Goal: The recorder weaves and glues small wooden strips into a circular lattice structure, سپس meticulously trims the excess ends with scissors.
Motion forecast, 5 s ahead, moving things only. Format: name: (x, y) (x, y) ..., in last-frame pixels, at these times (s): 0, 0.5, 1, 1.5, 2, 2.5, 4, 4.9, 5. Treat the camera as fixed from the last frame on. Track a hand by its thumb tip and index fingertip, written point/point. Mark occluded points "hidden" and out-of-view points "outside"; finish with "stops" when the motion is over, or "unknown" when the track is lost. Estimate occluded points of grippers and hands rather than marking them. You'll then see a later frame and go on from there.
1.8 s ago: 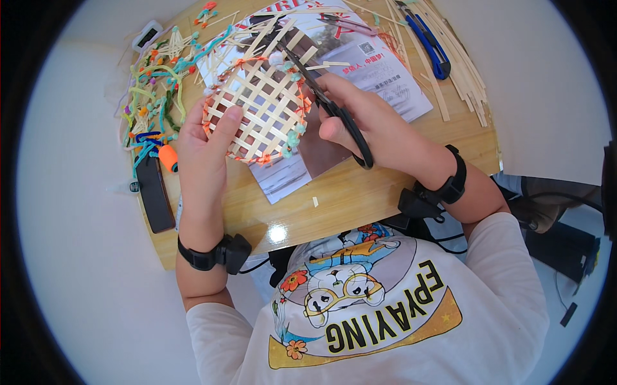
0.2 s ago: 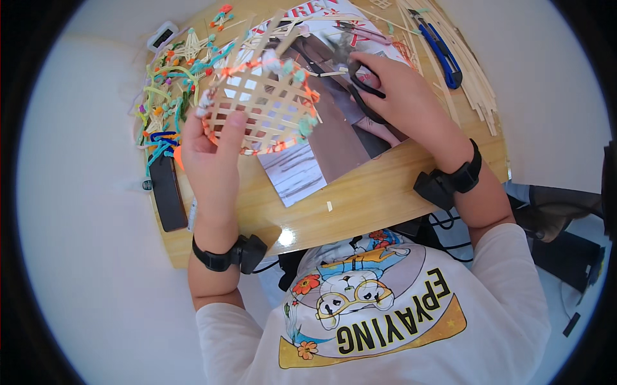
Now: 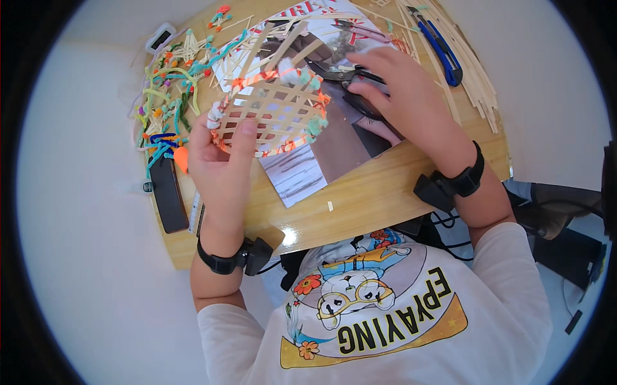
round woven wooden lattice: (268, 111) (302, 129) (303, 128) (310, 134) (311, 137) (312, 137) (307, 132) (293, 127) (292, 120)
left hand: (249, 120)/(233, 101) (284, 142)/(271, 128) (282, 139)/(267, 120) (290, 144)/(277, 125) (295, 146)/(282, 129) (292, 148)/(281, 132) (285, 128)/(276, 111) (266, 114)/(267, 98) (263, 115)/(264, 99)
right hand: (363, 91)/(357, 65) (346, 111)/(345, 92) (348, 108)/(354, 60) (343, 120)/(340, 95) (343, 117)/(337, 101) (344, 109)/(336, 102) (342, 90)/(328, 86) (332, 111)/(317, 107) (333, 107)/(322, 107)

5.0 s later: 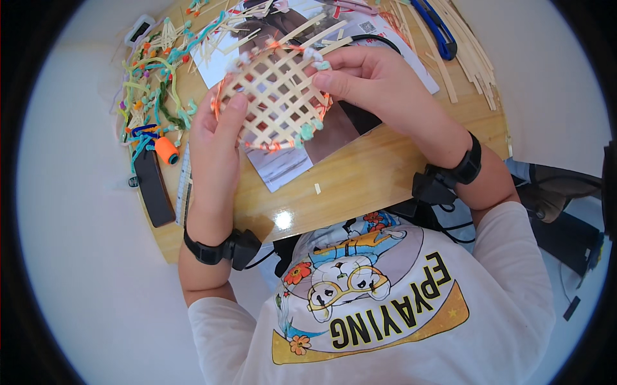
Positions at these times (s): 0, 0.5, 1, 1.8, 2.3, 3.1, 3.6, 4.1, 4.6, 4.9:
round woven wooden lattice: (272, 98) (237, 71) (237, 72) (221, 72) (248, 80) (252, 84) (245, 83) stops
black-handled scissors: (347, 45) (347, 45) (338, 66) (327, 72) stops
left hand: (240, 95)/(243, 79) (230, 87)/(239, 77) (223, 92)/(216, 80) (220, 95)/(216, 77) (250, 104)/(237, 80) (255, 109)/(244, 85) (246, 105)/(235, 82) stops
right hand: (315, 81)/(304, 82) (332, 67)/(321, 37) (353, 73)/(346, 41) (309, 112)/(304, 62) (313, 98)/(302, 65) (298, 113)/(309, 76) (300, 119)/(312, 84) (320, 114)/(315, 70) (313, 118)/(317, 79) (312, 122)/(321, 82)

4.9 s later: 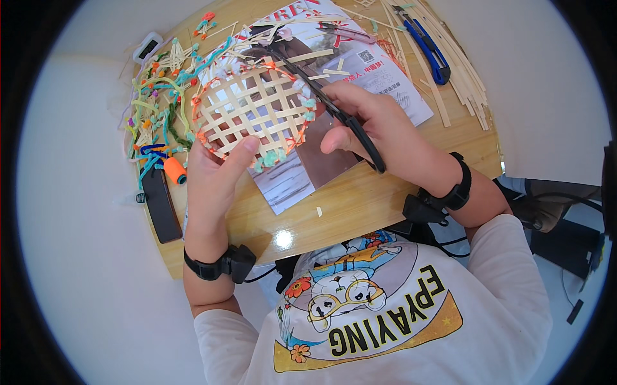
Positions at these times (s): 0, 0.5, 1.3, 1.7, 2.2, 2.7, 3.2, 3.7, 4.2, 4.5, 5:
round woven wooden lattice: (254, 115) (255, 119) (263, 122) (259, 118) (260, 103) (296, 134) (297, 138) stops
black-handled scissors: (330, 106) (327, 108) (330, 109) (335, 100) (342, 71) (351, 73) stops
left hand: (253, 136)/(244, 108) (250, 139)/(242, 114) (255, 144)/(248, 119) (251, 136)/(246, 113) (256, 121)/(254, 105) (276, 149)/(246, 97) (291, 179)/(276, 116) (290, 178)/(279, 116) (291, 177)/(279, 117) (275, 163)/(261, 114) (262, 168)/(267, 137)
right hand: (315, 152)/(323, 113) (319, 156)/(320, 109) (316, 155)/(317, 108) (320, 136)/(324, 105) (354, 75)/(342, 49) (327, 121)/(322, 93) (337, 143)/(322, 108) (340, 137)/(334, 112) (341, 133)/(333, 112) (345, 129)/(329, 107) (346, 133)/(330, 116)

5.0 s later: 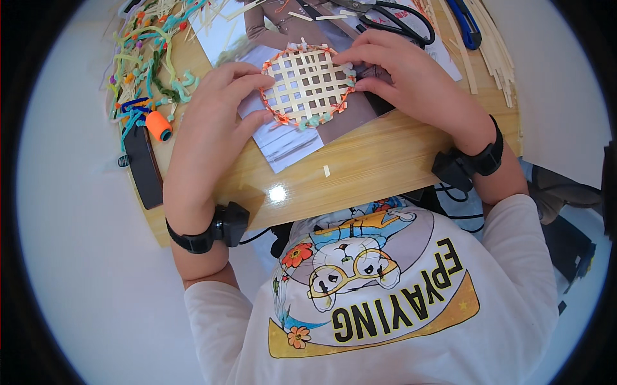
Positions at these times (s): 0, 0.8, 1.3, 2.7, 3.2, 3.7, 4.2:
round woven wooden lattice: (307, 86) (305, 70) (308, 75) (315, 110) (313, 98) stops
left hand: (260, 118)/(267, 82) (261, 90)/(253, 50) (265, 101)/(260, 65) (277, 91)/(262, 60) (288, 123)/(283, 81) (287, 114)/(274, 93) (289, 113)/(275, 95)
right hand: (363, 83)/(346, 61) (362, 80)/(352, 68) (359, 76)/(350, 65) (348, 77)/(335, 25) (365, 85)/(341, 43) (350, 84)/(332, 60) (352, 85)/(334, 61)

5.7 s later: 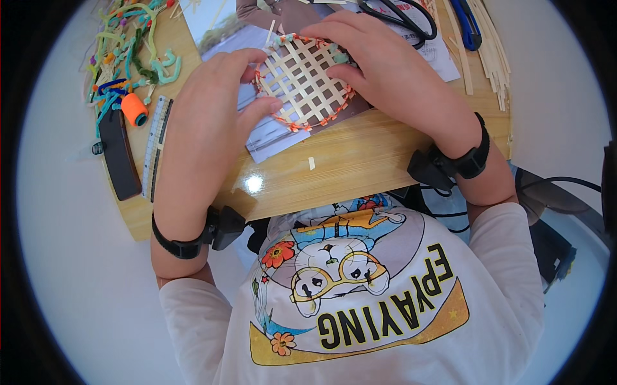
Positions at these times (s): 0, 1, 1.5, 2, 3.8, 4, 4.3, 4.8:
round woven wooden lattice: (303, 82) (308, 83) (307, 83) (307, 83) (313, 90) stops
left hand: (268, 104)/(259, 58) (269, 81)/(258, 74) (273, 92)/(261, 75) (271, 90)/(257, 72) (291, 109)/(291, 75) (288, 108)/(286, 74) (291, 117)/(291, 72) (291, 118)/(293, 71)
right hand: (335, 67)/(314, 36) (335, 69)/(315, 38) (337, 70)/(314, 37) (334, 69)/(313, 39) (345, 83)/(330, 59) (345, 84)/(330, 60) (341, 91)/(327, 66) (338, 100)/(324, 71)

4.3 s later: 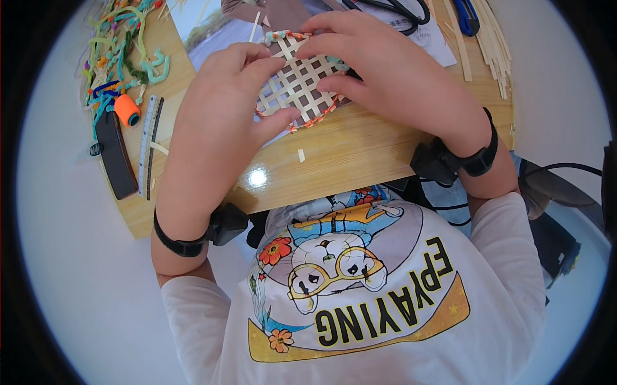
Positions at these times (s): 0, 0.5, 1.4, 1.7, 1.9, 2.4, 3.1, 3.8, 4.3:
round woven wooden lattice: (300, 81) (301, 79) (302, 81) (294, 81) (294, 81) (286, 92) (280, 75) (284, 91) (317, 68)
left hand: (280, 109)/(277, 63) (279, 110)/(279, 62) (277, 107)/(277, 62) (259, 77)/(252, 54) (233, 60)/(226, 45) (251, 68)/(236, 68) (244, 26)/(260, 11) (239, 46)/(270, 28) (271, 77)/(267, 42)
right hand: (330, 80)/(314, 55) (327, 90)/(310, 61) (325, 79)/(312, 65) (321, 65)/(305, 31) (329, 48)/(322, 22) (321, 47)/(316, 20) (304, 48)/(292, 30) (310, 51)/(288, 32) (325, 42)/(315, 14)

